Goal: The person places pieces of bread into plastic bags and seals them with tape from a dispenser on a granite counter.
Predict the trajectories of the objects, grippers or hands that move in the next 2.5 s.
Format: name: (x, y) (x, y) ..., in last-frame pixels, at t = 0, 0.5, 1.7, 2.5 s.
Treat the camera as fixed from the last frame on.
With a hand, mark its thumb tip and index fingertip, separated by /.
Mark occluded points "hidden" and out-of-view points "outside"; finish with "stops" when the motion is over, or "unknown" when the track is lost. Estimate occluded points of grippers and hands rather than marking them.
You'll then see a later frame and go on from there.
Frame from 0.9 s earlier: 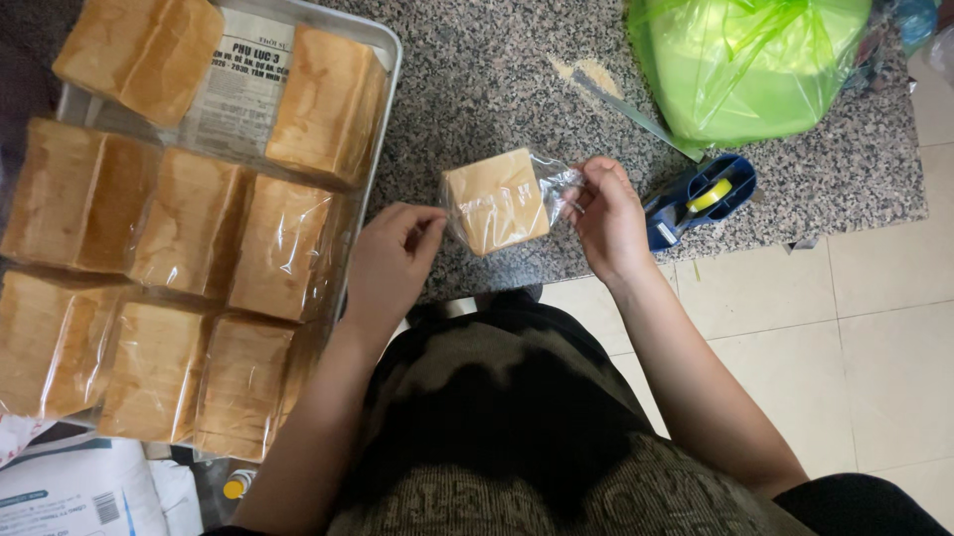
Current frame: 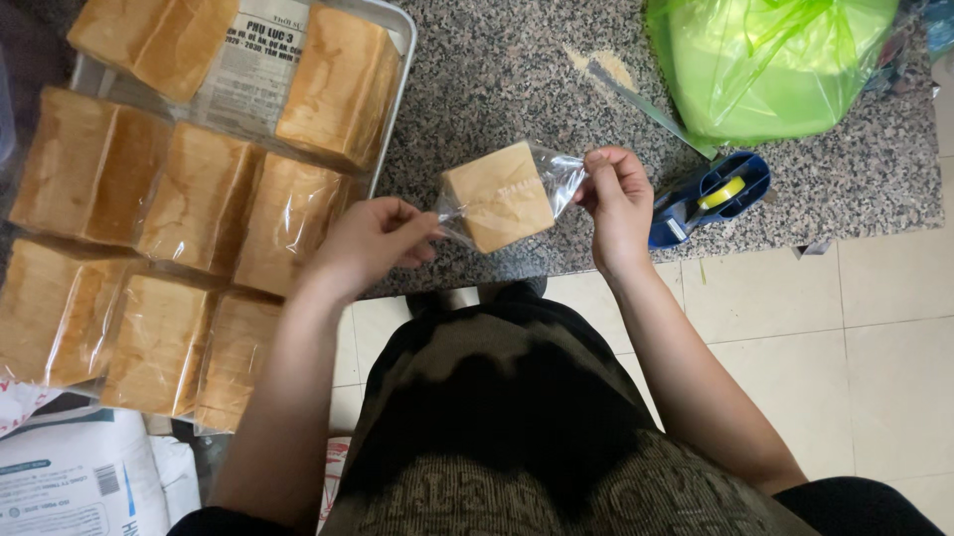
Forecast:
bread piece in clear plastic bag: (501, 197) (502, 192) (504, 181) (490, 169)
left hand: (436, 218)/(434, 233) (423, 196)/(434, 204) (447, 152)/(430, 115) (504, 213)/(487, 220)
right hand: (597, 155)/(592, 158) (595, 158)/(594, 183) (590, 222)/(582, 206) (511, 203)/(522, 192)

